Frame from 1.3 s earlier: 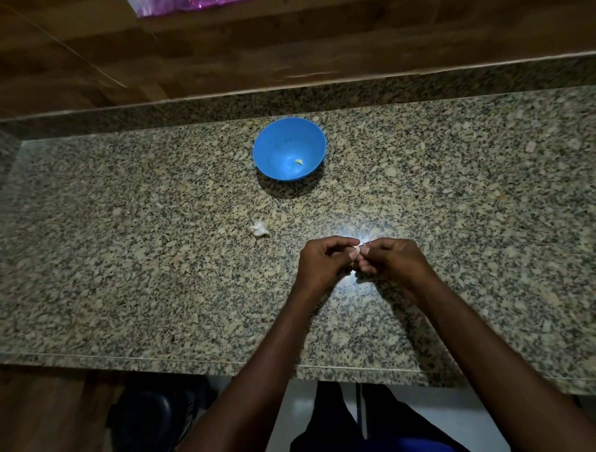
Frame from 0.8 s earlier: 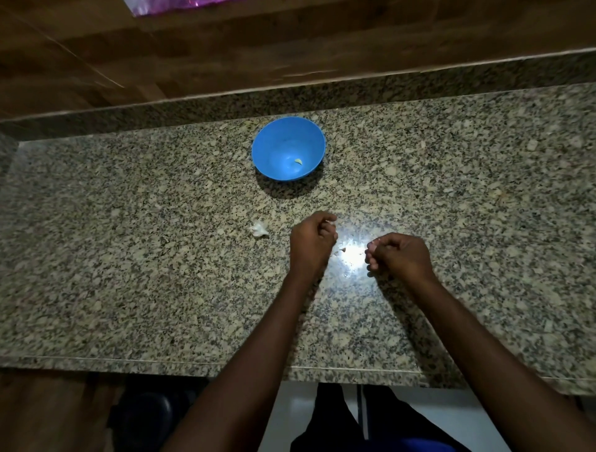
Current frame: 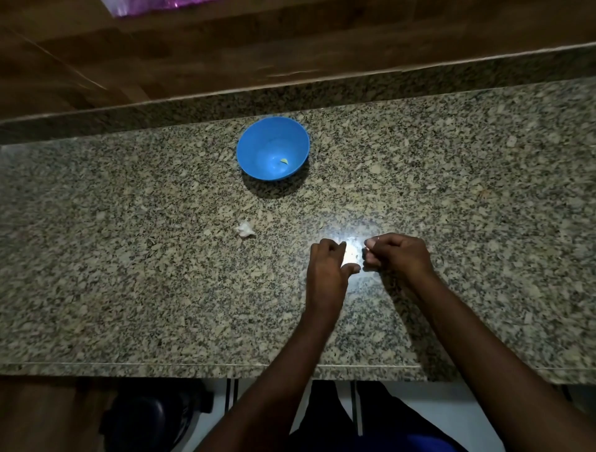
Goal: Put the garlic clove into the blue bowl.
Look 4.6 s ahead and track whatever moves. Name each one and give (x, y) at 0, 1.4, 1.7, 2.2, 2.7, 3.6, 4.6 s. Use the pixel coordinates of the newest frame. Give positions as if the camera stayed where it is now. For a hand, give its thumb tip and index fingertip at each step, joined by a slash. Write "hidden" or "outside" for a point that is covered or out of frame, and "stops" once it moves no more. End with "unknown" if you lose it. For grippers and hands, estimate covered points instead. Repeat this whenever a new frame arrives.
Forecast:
bits of papery garlic skin: (368, 245) (390, 265) (365, 268) (352, 274) (348, 274) (338, 273) outside
left hand: (356, 267)/(345, 251) (338, 279)/(351, 271) (300, 260)/(307, 262) (306, 273)/(311, 267) (314, 280)/(322, 282) (313, 272)/(320, 273) outside
right hand: (367, 243)/(368, 249) (391, 269)/(390, 269) (366, 271)/(368, 273) (351, 277)/(353, 281) (346, 275)/(349, 277) (336, 276)/(339, 278) outside

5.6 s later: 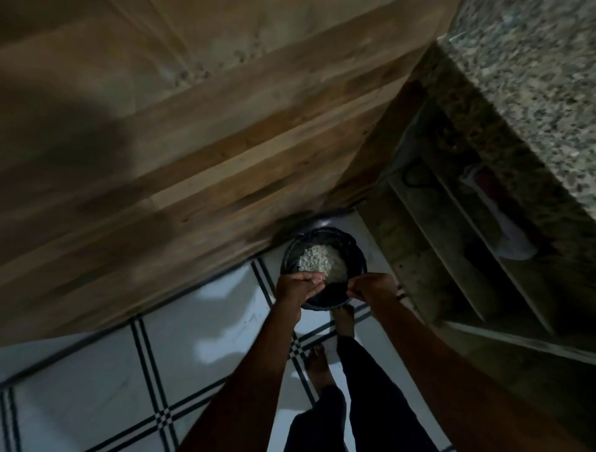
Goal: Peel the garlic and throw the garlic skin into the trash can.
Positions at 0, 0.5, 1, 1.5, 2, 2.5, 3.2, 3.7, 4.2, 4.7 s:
left hand: (319, 283)/(321, 280) (318, 268)/(319, 269) (320, 257)/(317, 267) (470, 295)/(473, 296) outside outside outside outside outside outside
right hand: (348, 284)/(349, 287) (346, 267)/(351, 269) (342, 257)/(345, 264) (515, 313)/(501, 312) outside outside outside outside outside outside

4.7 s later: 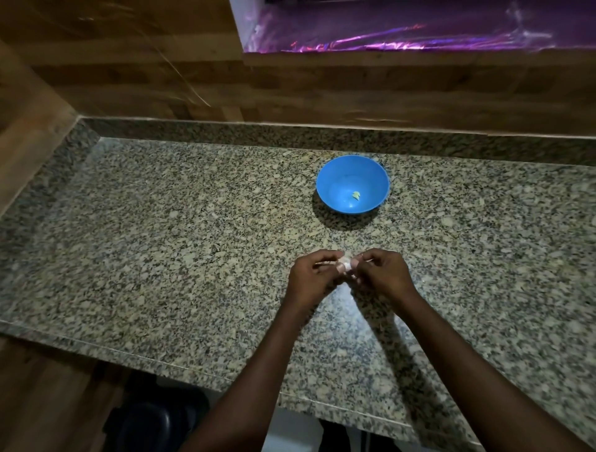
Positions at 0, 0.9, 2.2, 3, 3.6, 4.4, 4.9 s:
white garlic bulb: (346, 264) (350, 266) (326, 261) (320, 261) stops
small garlic clove: hidden hidden (371, 279) (386, 288) hidden hidden hidden
left hand: (344, 268)/(342, 257) (355, 272)/(354, 260) (325, 267)/(328, 253) (381, 287)/(383, 288) (360, 291)/(360, 275) (359, 302)/(357, 273) (360, 303)/(358, 274)
right hand: (354, 263)/(356, 268) (355, 273)/(352, 263) (379, 285)/(375, 280) (386, 290)/(390, 287) (401, 291)/(401, 300) (387, 294)/(398, 301) (395, 298)/(396, 304)

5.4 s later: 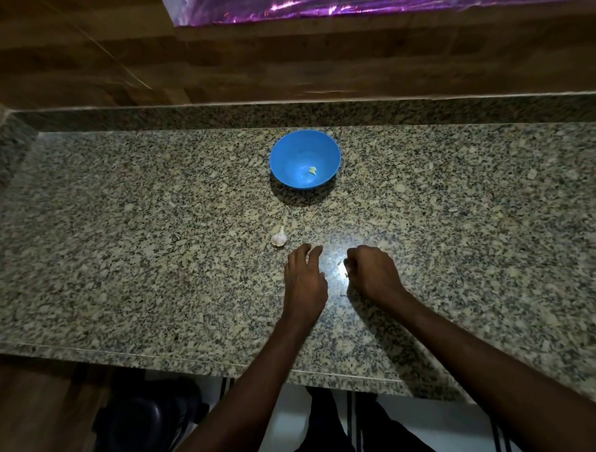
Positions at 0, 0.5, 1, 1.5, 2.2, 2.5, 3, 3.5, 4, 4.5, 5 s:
left hand: (320, 274)/(320, 248) (349, 260)/(350, 271) (352, 254)/(353, 266) (343, 251)/(347, 261) (347, 258)/(352, 269) (344, 266)/(343, 273) (342, 262)/(344, 265) (334, 263)/(342, 260) (352, 262)/(351, 261) (351, 264)/(351, 264) (346, 261)/(349, 256)
right hand: (355, 268)/(358, 274) (356, 261)/(356, 260) (358, 252)/(367, 266) (355, 248)/(356, 260) (358, 255)/(360, 271) (358, 258)/(357, 274) (354, 261)/(352, 275) (354, 261)/(352, 277) (359, 265)/(358, 275) (360, 265)/(358, 278) (357, 268)/(353, 263)

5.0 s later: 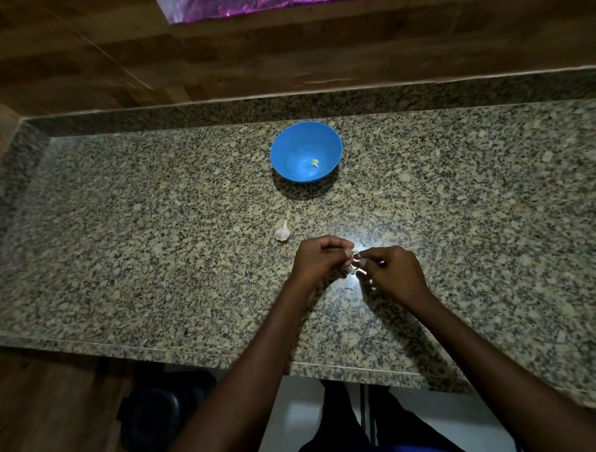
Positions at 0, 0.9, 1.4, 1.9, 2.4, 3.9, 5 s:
small garlic clove: (355, 255) (363, 252) (367, 253) (365, 257) (368, 254) (367, 250) (376, 252)
left hand: (349, 254)/(351, 249) (359, 251)/(356, 252) (348, 260)/(350, 257) (364, 259)/(364, 256) (364, 255)/(364, 252) (363, 249)/(362, 246) (371, 256)/(373, 250)
right hand: (361, 261)/(356, 256) (364, 251)/(365, 253) (369, 255)/(367, 256) (367, 259)/(369, 261) (371, 261)/(363, 256) (371, 254)/(368, 257) (380, 256)/(382, 257)

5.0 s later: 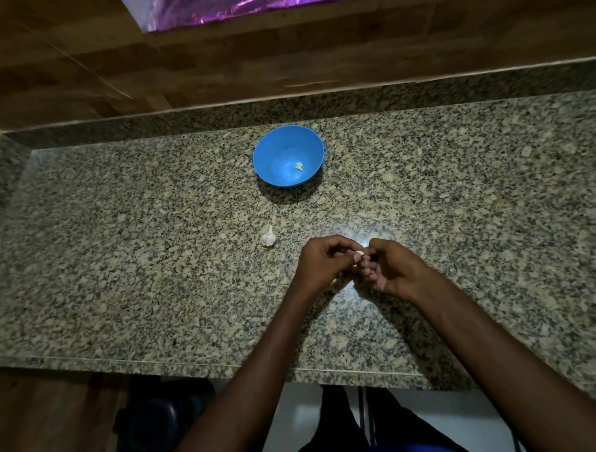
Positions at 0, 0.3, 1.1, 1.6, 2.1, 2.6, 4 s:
small garlic clove: (359, 254) (363, 255) (355, 257) (343, 234) hidden hidden hidden
left hand: (355, 258)/(357, 252) (359, 257)/(362, 251) (348, 257)/(350, 254) (340, 237)/(347, 232) (318, 243)/(321, 231) (342, 273)/(336, 248) (350, 289)/(343, 258)
right hand: (364, 257)/(366, 259) (365, 260)/(368, 262) (356, 258)/(358, 262) (371, 253)/(365, 253) (386, 231)/(382, 229) (369, 274)/(356, 256) (369, 275)/(365, 262)

